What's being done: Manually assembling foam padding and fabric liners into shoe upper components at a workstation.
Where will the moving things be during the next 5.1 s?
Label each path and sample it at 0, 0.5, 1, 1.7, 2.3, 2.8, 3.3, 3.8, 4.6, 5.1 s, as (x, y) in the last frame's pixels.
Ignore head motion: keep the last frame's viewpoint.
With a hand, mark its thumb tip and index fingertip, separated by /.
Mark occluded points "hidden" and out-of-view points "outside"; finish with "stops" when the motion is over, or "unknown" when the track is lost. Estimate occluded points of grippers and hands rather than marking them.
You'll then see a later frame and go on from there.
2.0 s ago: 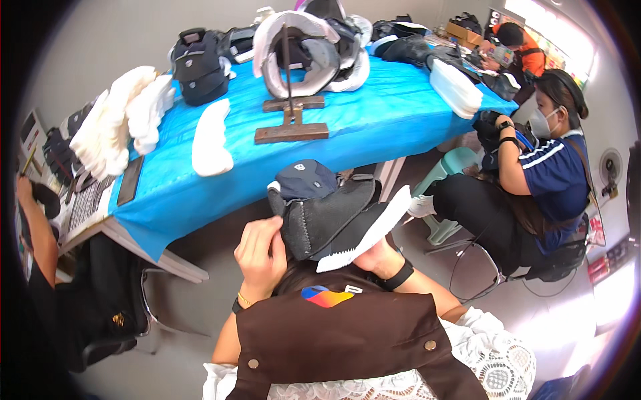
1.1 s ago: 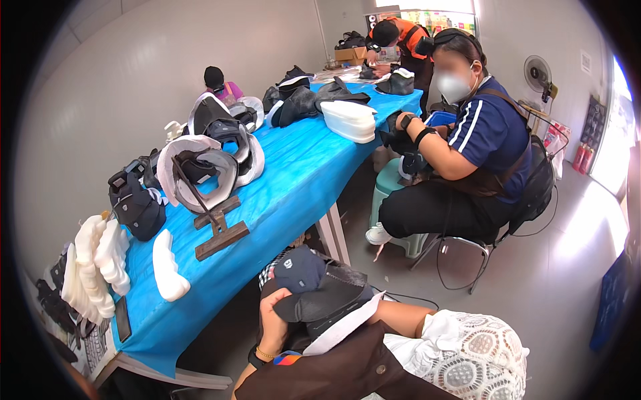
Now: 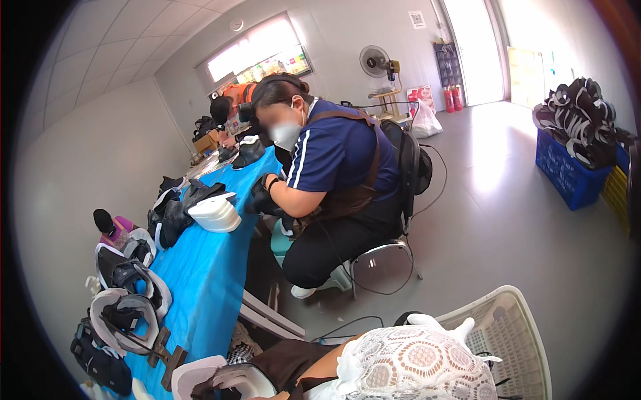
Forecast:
black and navy shoe upper with white edging: (220, 382) (215, 373) outside (227, 376) (235, 383) (241, 385) (238, 385) (240, 387) (223, 378) (232, 373)
left hand: (200, 379)/(203, 381) (203, 397)/(199, 393) outside outside outside outside outside outside (221, 399)/(220, 390) outside
right hand: outside outside/(230, 399) outside/(214, 390) (230, 346)/(226, 354) (252, 369)/(237, 360) (262, 376)/(243, 370) (250, 365)/(241, 363) (253, 366)/(242, 360) (235, 380)/(230, 376) (270, 386)/(259, 385)

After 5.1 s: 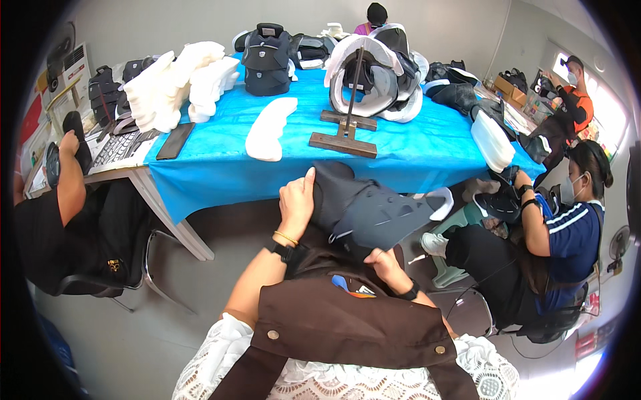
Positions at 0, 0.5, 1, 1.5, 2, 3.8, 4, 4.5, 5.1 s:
black and navy shoe upper with white edging: (371, 210) (368, 206) (375, 201) (380, 199) (407, 219) (361, 240) stops
curved white foam pad: (269, 129) (269, 129) (269, 129) (269, 129) (269, 129) (309, 47) (294, 66) (238, 106) (228, 120)
dark shoe upper with gray lining and white rim: (363, 76) (363, 76) (363, 76) (363, 76) (363, 76) (340, 54) (314, 60) stops
black shoe upper with white rim: (405, 84) (405, 84) (405, 84) (405, 84) (405, 84) (384, 73) (370, 72) stops
left hand: (315, 169)/(309, 190) (301, 170)/(310, 172) (331, 213)/(331, 196) (342, 227)/(339, 197) (348, 253)/(320, 244) (310, 75)/(317, 63) (289, 82)/(295, 72) (238, 123)/(234, 112) (335, 148)/(333, 132)
right hand: (365, 251)/(359, 238) (407, 225)/(397, 214) (433, 203)/(417, 193) (439, 199)/(425, 192) (469, 208)/(459, 197) (408, 220)/(396, 225) stops

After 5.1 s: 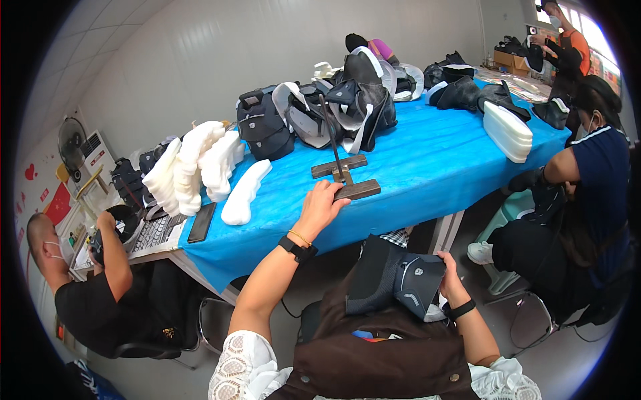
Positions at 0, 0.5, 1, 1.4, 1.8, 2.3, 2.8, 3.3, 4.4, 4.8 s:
black and navy shoe upper with white edging: (396, 280) (411, 248) (373, 271) (358, 275) (350, 268) (358, 279) (379, 270) (383, 275) (366, 237) (325, 244)
left hand: (347, 198)/(340, 183) (323, 218)/(323, 211) (346, 306)/(345, 273) (317, 276)/(316, 266) (309, 277)/(309, 268) (319, 282)/(324, 274) (342, 275)/(331, 271) (350, 265)/(341, 267) (308, 256)/(310, 249) (259, 239)/(276, 228)
right hand: (440, 249)/(427, 257) (482, 225)/(460, 226) (433, 240)/(410, 248) (414, 274)/(384, 274) (397, 316)/(392, 293) (406, 265)/(394, 270) (383, 278)/(372, 275) (382, 281)/(370, 280) (392, 263)/(384, 244) (378, 250)/(365, 241)

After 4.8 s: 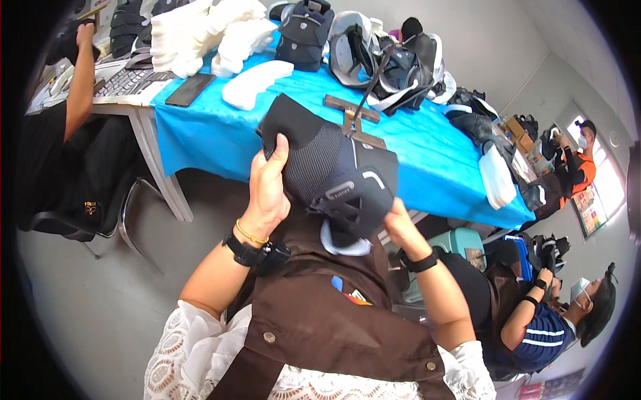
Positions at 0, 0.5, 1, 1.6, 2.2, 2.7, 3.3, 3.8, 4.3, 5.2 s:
black and navy shoe upper with white edging: (335, 172) (371, 212) (375, 213) (367, 208) (353, 208) (341, 209) (372, 233) (382, 245) (384, 244) (470, 92)
left hand: (283, 130)/(304, 129) (326, 158)/(319, 150) (343, 169)/(325, 176) (322, 180)/(314, 166) (295, 121)/(302, 151) (324, 229)/(340, 203) (319, 200)/(335, 199) (322, 206)/(328, 200) (333, 205)/(337, 203) outside
right hand: (370, 204)/(362, 190) (368, 225)/(360, 205) unknown

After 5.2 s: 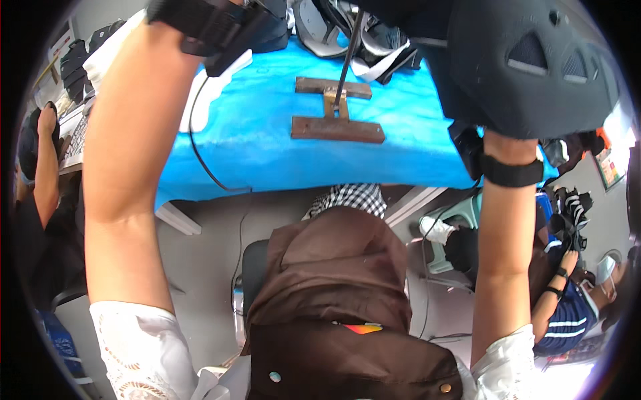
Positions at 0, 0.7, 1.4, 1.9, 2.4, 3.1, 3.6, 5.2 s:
black and navy shoe upper with white edging: (501, 60) (494, 18) (510, 145) (465, 87) (436, 99) (465, 81) (443, 97) (372, 3)
left hand: outside outside (435, 16)/(424, 12) outside (419, 11)/(421, 1) (431, 30)/(445, 29) (428, 72)/(443, 66) outside

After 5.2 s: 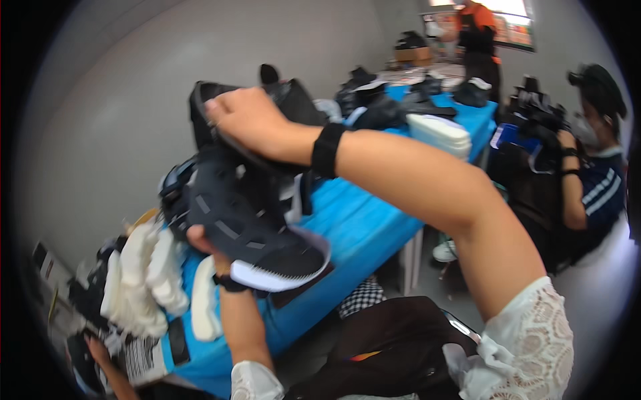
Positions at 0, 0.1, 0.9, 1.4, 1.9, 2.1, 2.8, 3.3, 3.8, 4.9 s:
black and navy shoe upper with white edging: (245, 195) (243, 197) (255, 205) (262, 214) (259, 206) (252, 213) (256, 223) (258, 224) (260, 219) (261, 230)
left hand: (202, 217)/(218, 180) (200, 226)/(221, 185) (248, 243)/(243, 209) (237, 246)/(246, 216) (240, 245)/(239, 214) (232, 243)/(235, 214) (219, 235)/(235, 212) (227, 243)/(242, 210) (226, 244)/(235, 210) (231, 245)/(246, 215)
right hand: (223, 102)/(234, 113) (208, 115)/(223, 126) (237, 152)/(242, 153) (250, 170)/(253, 177) (237, 127)/(238, 156) (216, 144)/(227, 166) (222, 154)/(245, 168) (231, 172)/(250, 187) (224, 164)/(241, 173) (243, 188)/(242, 185)

